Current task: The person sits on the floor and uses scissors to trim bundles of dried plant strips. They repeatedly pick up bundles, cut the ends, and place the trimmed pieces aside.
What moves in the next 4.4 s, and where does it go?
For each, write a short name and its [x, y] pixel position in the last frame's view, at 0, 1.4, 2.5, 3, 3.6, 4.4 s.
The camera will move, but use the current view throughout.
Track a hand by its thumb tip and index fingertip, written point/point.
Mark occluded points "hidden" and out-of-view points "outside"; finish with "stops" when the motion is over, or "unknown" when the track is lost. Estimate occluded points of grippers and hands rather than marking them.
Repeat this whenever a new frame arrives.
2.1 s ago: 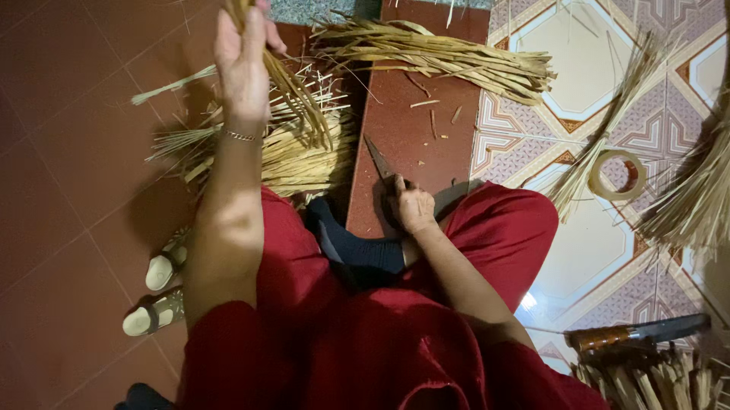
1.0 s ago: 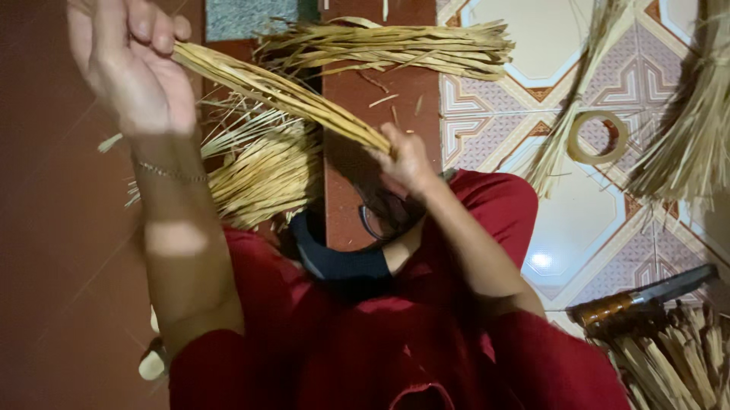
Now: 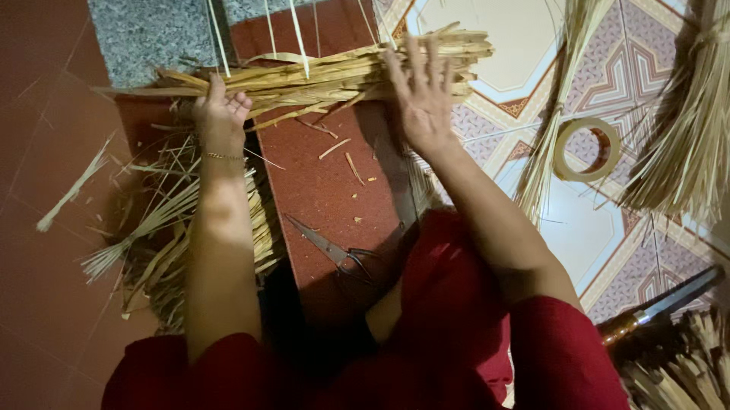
bundle of dried plant strips: hidden hidden hidden [305, 162] [337, 117] [262, 190]
left hand: [214, 78]/[224, 85] [322, 162]/[310, 132] [374, 181]/[373, 177] [368, 190]/[378, 186] [360, 227]/[368, 218] [243, 182]/[241, 177]
right hand: [410, 101]/[397, 57] [387, 98]/[378, 56] [394, 154]/[396, 147] [463, 101]/[465, 98] [499, 37]/[474, 29] [471, 60]/[474, 49]

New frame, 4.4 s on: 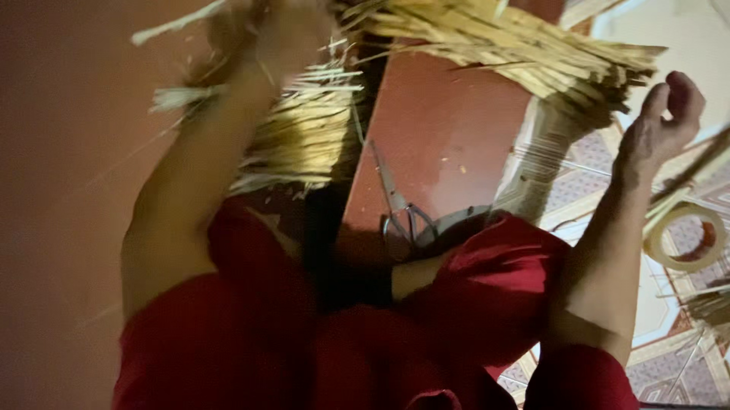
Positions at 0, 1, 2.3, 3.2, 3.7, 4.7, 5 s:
bundle of dried plant strips: [354, 108] hidden [317, 58] [452, 90] [467, 105] [458, 112] [461, 114]
left hand: [342, 91]/[342, 85] [295, 122]/[283, 86] [321, 74]/[322, 65] [455, 95]/[462, 88] [449, 115]/[454, 114] [455, 122]/[455, 116] [463, 107]/[470, 110]
right hand: [660, 86]/[671, 76] [451, 132]/[453, 127] [433, 128]/[432, 118] [475, 106]/[467, 102] [539, 95]/[531, 81] [515, 97]/[504, 96] [529, 95]/[515, 87]

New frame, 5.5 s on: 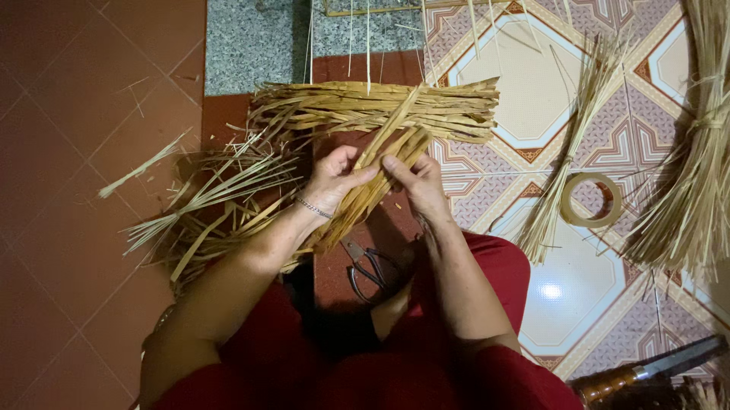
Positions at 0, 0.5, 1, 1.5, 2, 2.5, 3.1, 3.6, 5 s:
black-handled scissors: [358, 257] [358, 257] [358, 257] [359, 232] [368, 228] [388, 199] [369, 200] [393, 196] [363, 203]
bundle of dried plant strips: [371, 180] [376, 179] [367, 179] [303, 135] [267, 143] [290, 144] [306, 153] [309, 157] [325, 165]
left hand: [372, 169]/[371, 162] [376, 183]/[375, 183] [384, 186]/[380, 193] [322, 124]/[326, 135] [286, 124]/[291, 128] [317, 140]/[317, 132] [337, 158]/[336, 156] [328, 149]/[335, 144] [350, 159]/[350, 174]
right hand: [390, 159]/[389, 162] [411, 146]/[411, 145] [391, 162]/[394, 151] [382, 253]/[373, 239] [387, 242]/[392, 222] [395, 207]/[386, 189] [392, 207]/[377, 166] [416, 194]/[388, 179] [387, 203]/[364, 190]

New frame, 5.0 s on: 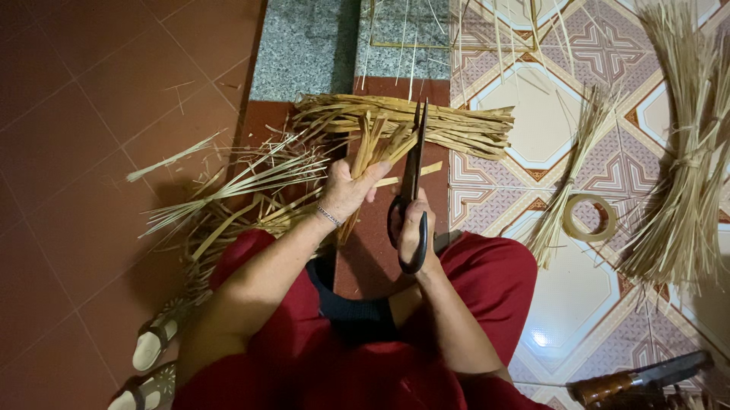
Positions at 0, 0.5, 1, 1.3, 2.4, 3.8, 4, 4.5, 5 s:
black-handled scissors: [412, 188] [413, 185] [410, 188] [407, 193] [401, 198] [397, 204] [397, 209] [398, 198] [407, 191]
bundle of dried plant strips: [363, 169] [358, 166] [353, 166] [355, 165] [350, 171] [349, 174] [348, 175] [357, 179] [358, 181]
left hand: [386, 165]/[383, 178] [385, 166]/[378, 174] [379, 160]/[374, 169] [379, 158]/[377, 163] [371, 155]/[371, 155] [367, 152]/[369, 149] [365, 151]/[369, 154] [377, 162]/[376, 168] [382, 168]/[380, 172]
right hand: [420, 200]/[394, 192] [428, 199]/[397, 186] [433, 200]/[394, 182] [423, 206]/[390, 188] [412, 216]/[387, 195] [410, 221]/[383, 201] [404, 235]/[384, 214] [408, 213]/[387, 194] [412, 205]/[398, 194]

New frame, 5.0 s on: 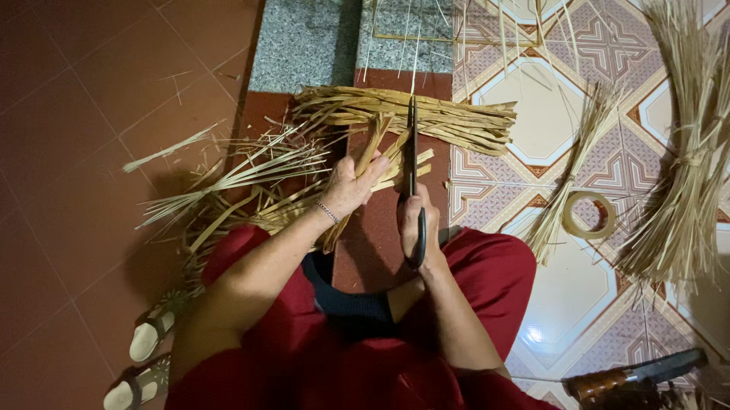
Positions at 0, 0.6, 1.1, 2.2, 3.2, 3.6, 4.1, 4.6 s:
black-handled scissors: [412, 184] [405, 193] [411, 185] [412, 190] [391, 208] [393, 207] [395, 223] [395, 223]
bundle of dried plant strips: [360, 173] [358, 173] [366, 176] [363, 174] [332, 142] [331, 136] [341, 129] [292, 121]
left hand: [385, 161]/[383, 164] [376, 151]/[370, 134] [386, 164]/[388, 153] [389, 159]/[374, 149] [356, 135]/[353, 139] [352, 146]/[344, 133] [359, 101]/[364, 106] unknown
right hand: [416, 198]/[401, 187] [420, 215]/[391, 195] [416, 201]/[403, 178] [414, 205]/[407, 182] [391, 220]/[405, 206] [397, 224]/[405, 205] [334, 220]/[363, 151] [385, 187]/[388, 185]

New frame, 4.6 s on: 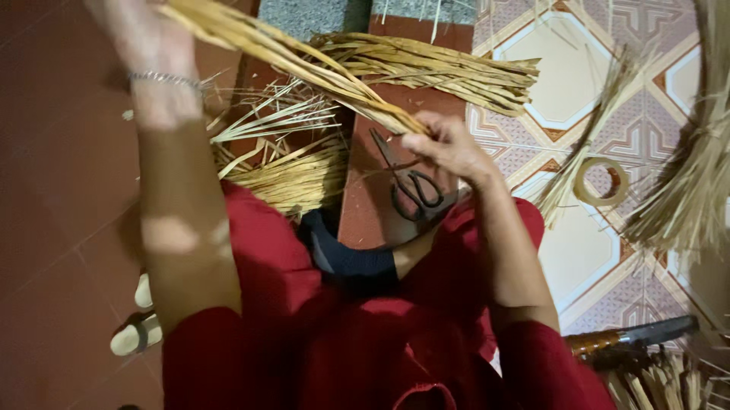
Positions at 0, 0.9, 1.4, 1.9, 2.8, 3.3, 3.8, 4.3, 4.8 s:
black-handled scissors: [403, 180] [403, 180] [403, 180] [403, 177] [400, 172] [447, 183] [463, 137] [458, 160] [463, 154]
bundle of dried plant strips: [302, 63] [397, 135] [403, 123] [385, 91] [371, 81] [364, 74] [367, 83] [353, 80] [355, 85]
right hand: [402, 142]/[404, 140] [461, 124]/[460, 126] [490, 101]/[490, 87] [416, 203]/[423, 184] [404, 201]/[419, 180] [449, 197]/[439, 184] [468, 148]/[453, 128] [468, 171]/[440, 156] [477, 160]/[444, 154]

